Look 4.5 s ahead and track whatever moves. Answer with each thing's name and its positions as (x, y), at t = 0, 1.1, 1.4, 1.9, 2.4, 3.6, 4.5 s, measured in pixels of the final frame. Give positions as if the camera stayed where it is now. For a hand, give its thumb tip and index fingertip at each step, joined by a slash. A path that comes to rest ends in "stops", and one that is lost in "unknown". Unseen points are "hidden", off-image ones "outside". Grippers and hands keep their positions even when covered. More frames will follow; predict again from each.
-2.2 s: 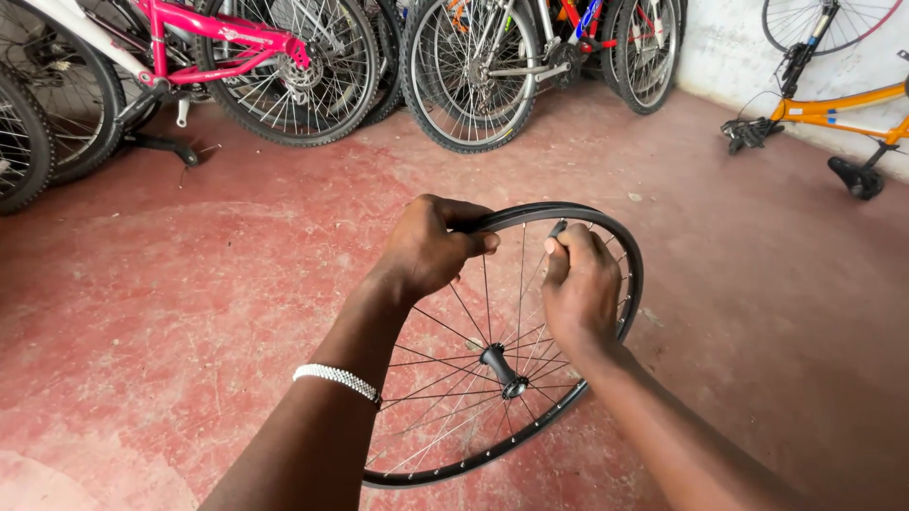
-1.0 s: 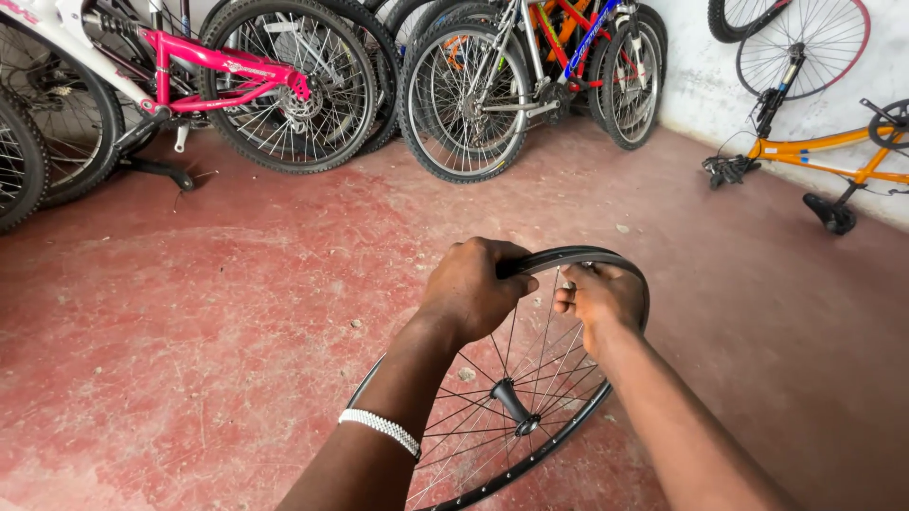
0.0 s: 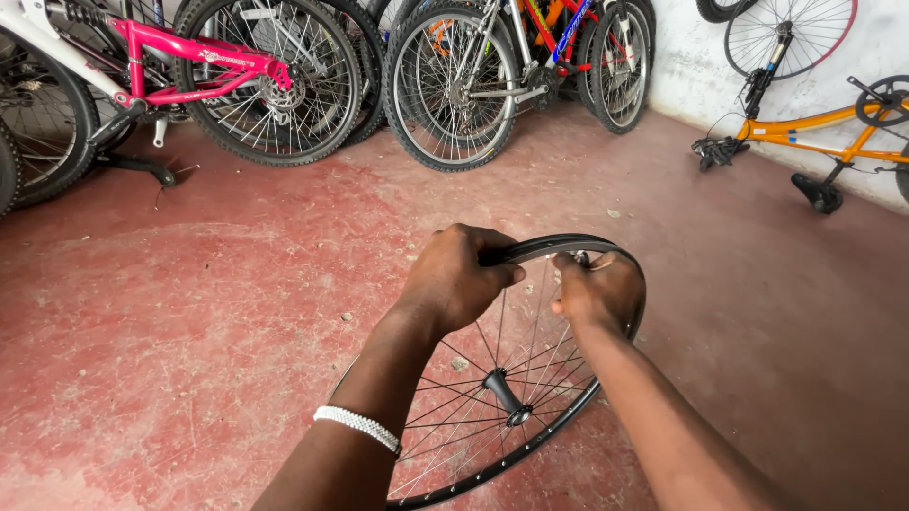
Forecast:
black bicycle wheel without tire: (506, 396) (501, 397) (505, 405) (501, 397) (496, 389) stops
round metal spoke wrench: (581, 260) (561, 259) (578, 271) (562, 271) (564, 295) (558, 263) (553, 259)
left hand: (516, 279)/(520, 257) (487, 278)/(492, 249) (506, 297)/(513, 265) (490, 278)/(497, 252) (469, 272)/(473, 247) (444, 270)/(451, 245) (437, 273)/(443, 247)
right hand: (556, 258)/(576, 285) (532, 260)/(555, 275) (557, 268)/(568, 283) (543, 280)/(556, 292) (558, 293)/(564, 301) (570, 276)/(555, 251) (537, 270)/(550, 267)

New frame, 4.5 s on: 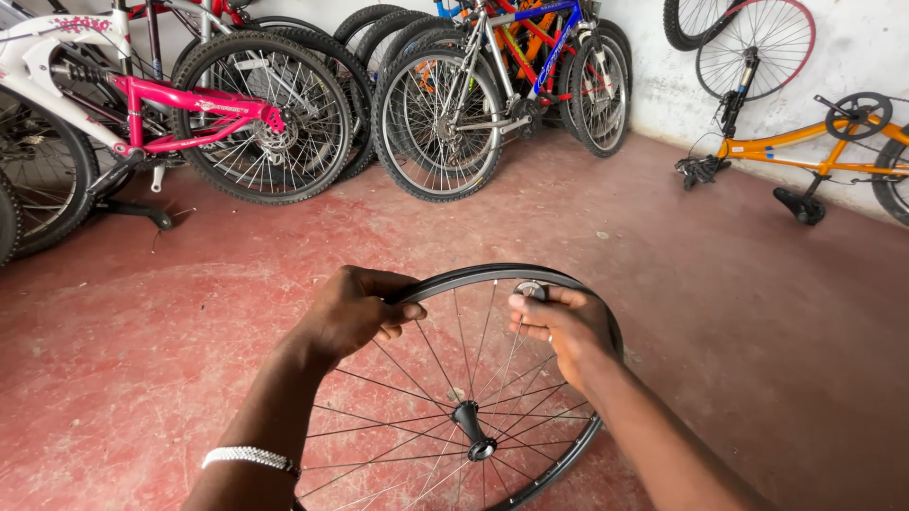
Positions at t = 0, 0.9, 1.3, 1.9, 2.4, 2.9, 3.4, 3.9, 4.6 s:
black bicycle wheel without tire: (473, 430) (481, 426) (483, 429) (483, 434) (477, 434) (478, 448) (455, 434) stops
round metal spoke wrench: (531, 292) (539, 304) (555, 291) (549, 317) (546, 296) (556, 300) (502, 306) (514, 293) (485, 346)
left hand: (416, 313)/(422, 287) (442, 306)/(440, 278) (442, 308)/(440, 282) (442, 313)/(440, 284) (432, 309)/(429, 289) (447, 336)/(439, 311) (429, 294)/(414, 301) (439, 302)/(438, 299) (428, 296)/(429, 286)
right hand: (515, 304)/(529, 300) (526, 293)/(526, 296) (538, 299)/(549, 315) (530, 305)/(529, 315) (523, 296)/(538, 309) (548, 301)/(550, 312) (501, 298)/(490, 299) (491, 295)/(506, 309) (486, 355)/(491, 353)

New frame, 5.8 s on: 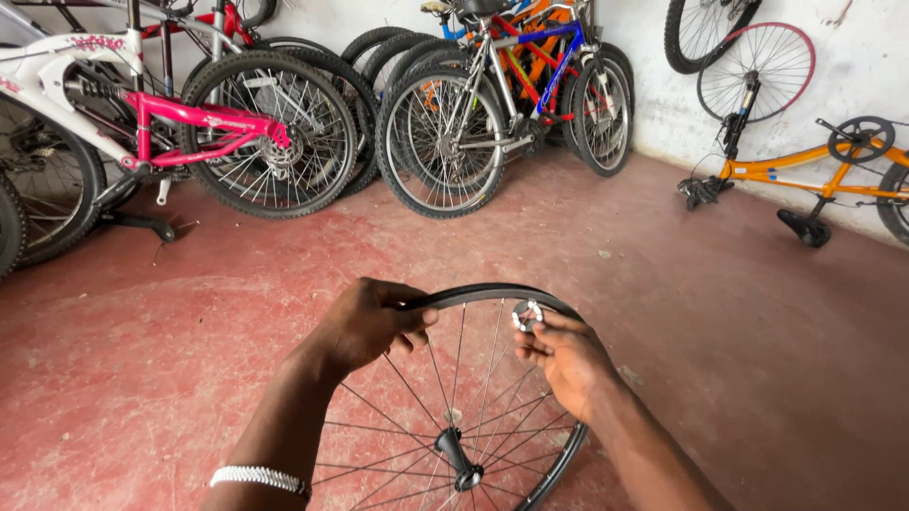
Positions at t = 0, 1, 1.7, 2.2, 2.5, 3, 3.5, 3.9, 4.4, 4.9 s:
black bicycle wheel without tire: (457, 458) (487, 473) (495, 452) (497, 456) (509, 461) (501, 460) (495, 452) (492, 449) (495, 456) (493, 456)
round metal spoke wrench: (527, 315) (567, 328) (546, 310) (554, 307) (575, 312) (565, 318) (539, 334) (556, 346) (576, 343) (577, 335)
left hand: (432, 316)/(432, 304) (484, 346)/(494, 320) (450, 339)/(457, 314) (444, 345)/(452, 320) (470, 369)/(478, 337) (465, 356)/(472, 335) (451, 339)/(458, 325) (446, 334)/(452, 318) (447, 344)/(458, 326) (433, 345)/(448, 330)
right hand: (539, 327)/(526, 316) (577, 323)/(563, 333) (555, 318)/(548, 316) (542, 316)/(546, 307) (544, 316)/(573, 325) (547, 320)/(572, 324) (543, 330)/(552, 326) (559, 344)/(563, 330) (583, 347)/(580, 333) (586, 349)/(561, 324)

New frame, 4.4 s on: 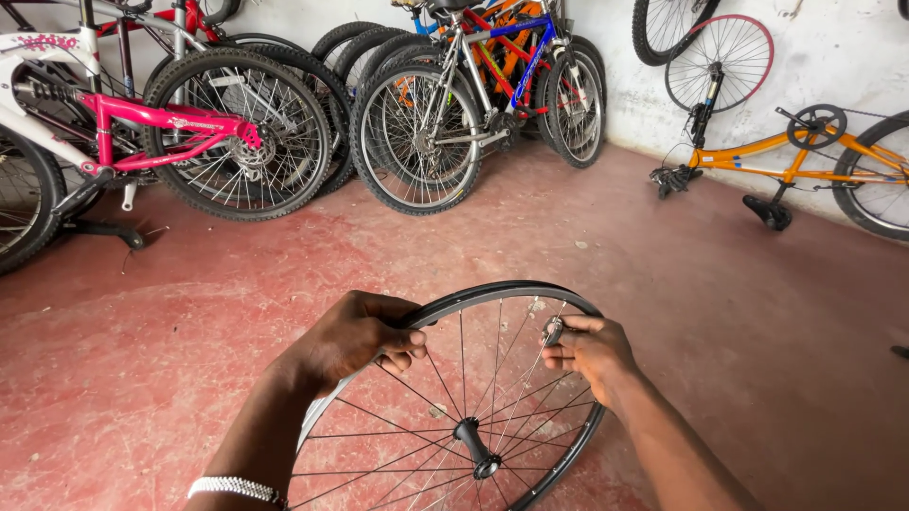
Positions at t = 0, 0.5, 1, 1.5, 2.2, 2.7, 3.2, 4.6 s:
black bicycle wheel without tire: (476, 447) (473, 447) (470, 440) (450, 445) (461, 444) (456, 445) (454, 444) (472, 453)
round metal spoke wrench: (552, 331) (553, 323) (541, 309) (468, 309) (499, 306) (487, 301) (484, 301) (513, 306)
left hand: (424, 338)/(435, 319) (410, 340)/(425, 324) (399, 338)/(410, 321) (403, 304)/(412, 293) (435, 312)/(441, 294) (423, 312)/(429, 296) (421, 312)/(431, 298) (451, 317)/(449, 301)
right hand: (560, 335)/(557, 321) (562, 336)/(538, 312) (545, 311)/(538, 297) (484, 315)/(475, 300) (480, 307)/(469, 313) (466, 300)/(488, 307) (481, 314)/(481, 318) (491, 304)/(506, 323)

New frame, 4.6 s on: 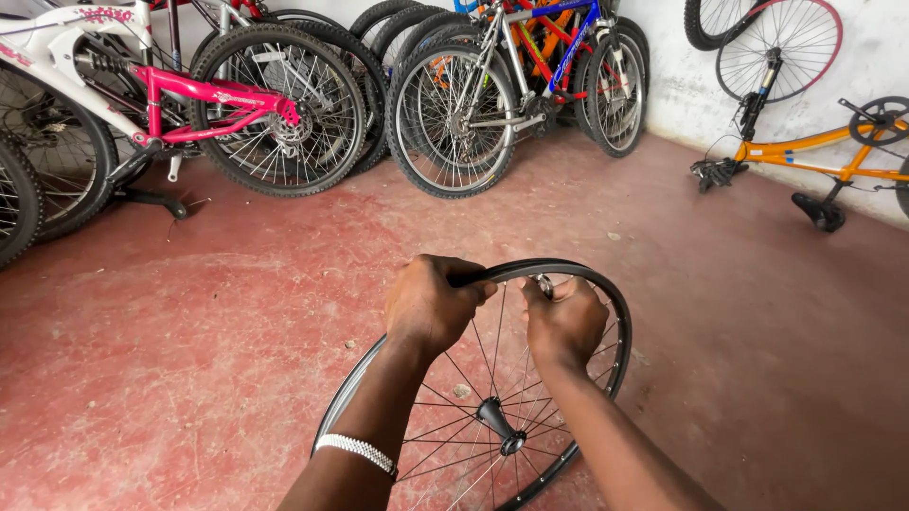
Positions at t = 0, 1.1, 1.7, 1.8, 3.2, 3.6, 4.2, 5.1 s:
round metal spoke wrench: (544, 287) (510, 354) (534, 300) (541, 287) (564, 298) (562, 300) (548, 287) (520, 309)
left hand: (485, 292)/(483, 277) (471, 286)/(466, 271) (473, 285)/(468, 274) (472, 285)/(465, 275) (516, 314)/(510, 303) (489, 303)/(490, 289) (456, 294)/(464, 274) (458, 299)/(456, 281)
right hand: (522, 284)/(536, 303) (522, 358)/(525, 345) (534, 312)/(538, 309) (539, 298)/(543, 292) (563, 288)/(568, 288) (554, 286)/(549, 289) (533, 280)/(562, 294) (518, 313)/(534, 310)

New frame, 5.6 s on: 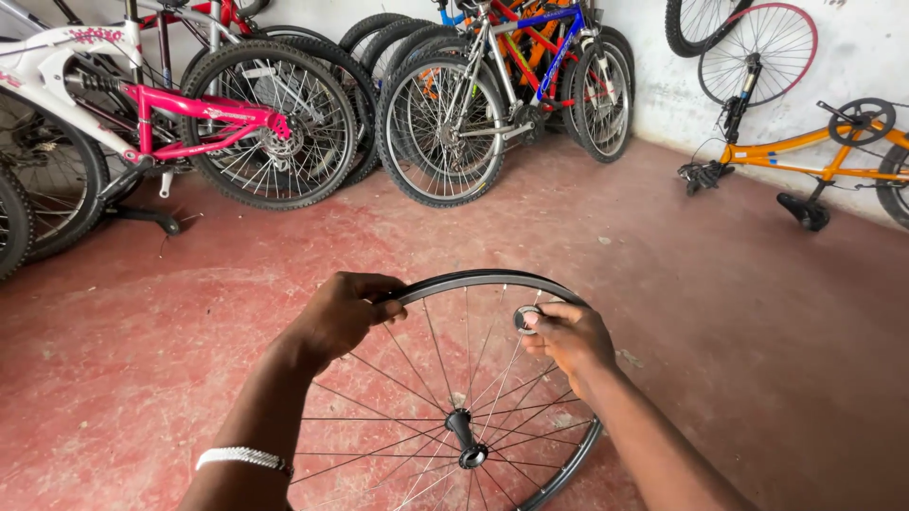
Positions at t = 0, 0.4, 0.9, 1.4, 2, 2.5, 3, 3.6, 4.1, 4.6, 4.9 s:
black bicycle wheel without tire: (464, 437) (450, 438) (458, 463) (458, 462) (460, 464) (459, 462) (469, 467) (459, 463) (476, 469) (463, 467) (457, 465)
round metal spoke wrench: (528, 319) (504, 302) (463, 317) (465, 314) (465, 307) (462, 307) (484, 313) (462, 314) (494, 313) (478, 323) (498, 326)
left hand: (403, 308)/(408, 291) (391, 305)/(390, 289) (437, 307)/(447, 289) (439, 307)/(448, 288) (438, 305)/(454, 292) (432, 304)/(440, 288) (460, 310)/(461, 294) (437, 307)/(438, 292) (472, 311)/(478, 297) (444, 308)/(449, 294) (435, 307)/(439, 294)
right hand: (530, 318)/(537, 311) (509, 299)/(507, 293) (464, 310)/(469, 304) (439, 321)/(447, 328) (452, 307)/(456, 309) (444, 313)/(453, 311) (474, 316)/(486, 333) (458, 323)/(462, 310) (476, 308)/(499, 324) (466, 326)/(484, 328) (495, 326)/(504, 321)

